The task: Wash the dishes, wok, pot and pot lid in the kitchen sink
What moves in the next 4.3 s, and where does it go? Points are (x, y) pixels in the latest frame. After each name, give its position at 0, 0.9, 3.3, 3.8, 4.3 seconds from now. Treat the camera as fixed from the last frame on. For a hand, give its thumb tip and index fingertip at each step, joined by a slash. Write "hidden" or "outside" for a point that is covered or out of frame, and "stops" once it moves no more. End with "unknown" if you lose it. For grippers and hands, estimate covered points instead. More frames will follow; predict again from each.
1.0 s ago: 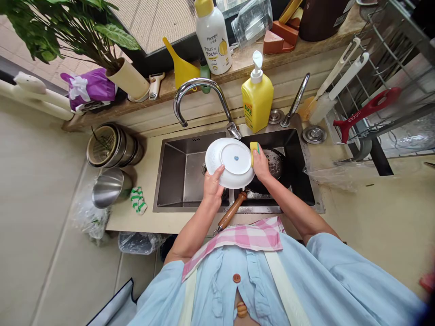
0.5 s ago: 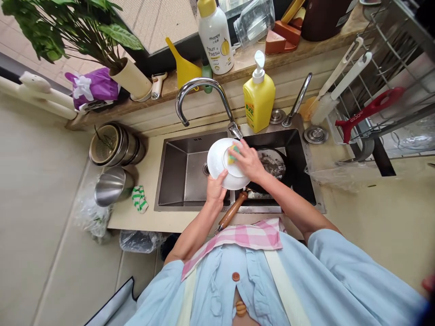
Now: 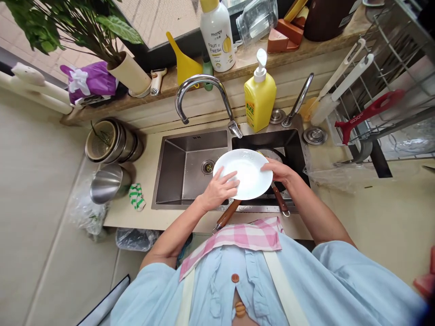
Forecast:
white plate: (243, 174) (229, 166) (200, 157) (202, 155) (205, 154)
yellow and green sponge: (262, 155) hidden (265, 173) stops
chrome gooseneck faucet: (203, 79) (203, 79) (203, 79) (208, 87) (212, 94)
left hand: (237, 190)/(229, 190) (226, 182)/(221, 167) (196, 170)/(193, 164) unknown
right hand: (260, 170)/(254, 163) (269, 169)/(269, 170) unknown

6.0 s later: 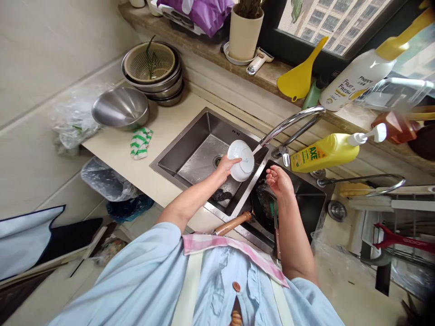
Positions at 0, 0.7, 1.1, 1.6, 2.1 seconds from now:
white plate: (241, 160) (244, 160) (248, 157) (253, 163) (234, 160)
left hand: (244, 159)/(240, 154) (246, 173)/(251, 172) (234, 160)/(227, 149) (242, 168)/(241, 164) (220, 163)/(226, 151)
right hand: (271, 166)/(272, 167) (262, 160)/(256, 163) (259, 166)/(260, 159) (265, 168)/(265, 164) (262, 164)/(262, 159)

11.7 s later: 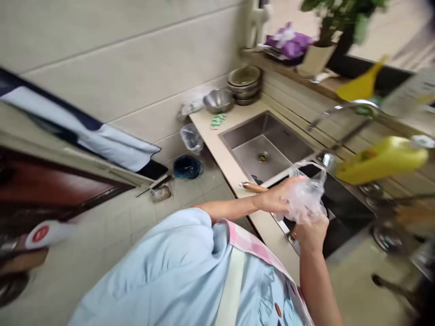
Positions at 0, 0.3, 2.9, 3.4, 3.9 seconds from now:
clear crumpled plastic bag: (304, 197) (233, 161) (170, 113) (137, 149) (36, 219)
left hand: (297, 210)/(304, 177) (234, 170)/(239, 158) (165, 114)/(167, 116) (139, 146)/(140, 145) unknown
right hand: (295, 204)/(296, 202) (227, 165)/(229, 161) (178, 112)/(181, 109) (140, 148)/(139, 147) (49, 212)/(46, 215)

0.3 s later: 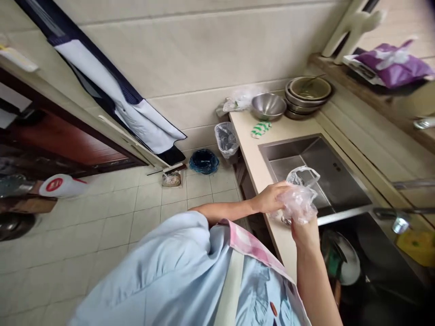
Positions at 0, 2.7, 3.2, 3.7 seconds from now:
clear crumpled plastic bag: (298, 199) (216, 108) (173, 137) (59, 185)
left hand: (290, 206)/(299, 193) (210, 107)/(211, 110) (176, 134)/(176, 133) unknown
right hand: (287, 200)/(287, 194) (224, 109)/(227, 105) (176, 137)/(174, 134) (72, 181)/(69, 182)

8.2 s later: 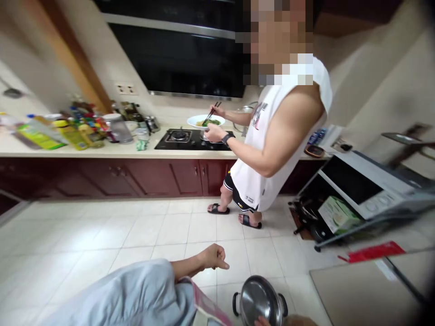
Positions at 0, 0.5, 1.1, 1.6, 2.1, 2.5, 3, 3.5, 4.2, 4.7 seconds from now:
green and white striped cloth: (141, 144) (141, 144) (141, 144) (141, 144) (141, 144) (141, 144) (145, 144) (162, 139) (159, 141) (117, 150)
left hand: (229, 270)/(220, 262) (121, 256)/(116, 263) (76, 256)/(85, 256) (83, 214)/(79, 230) (45, 215)/(52, 229) (44, 189)/(48, 196) (93, 151)/(96, 157) (112, 144)/(114, 151) (116, 144)/(118, 149) (99, 149)/(102, 153)

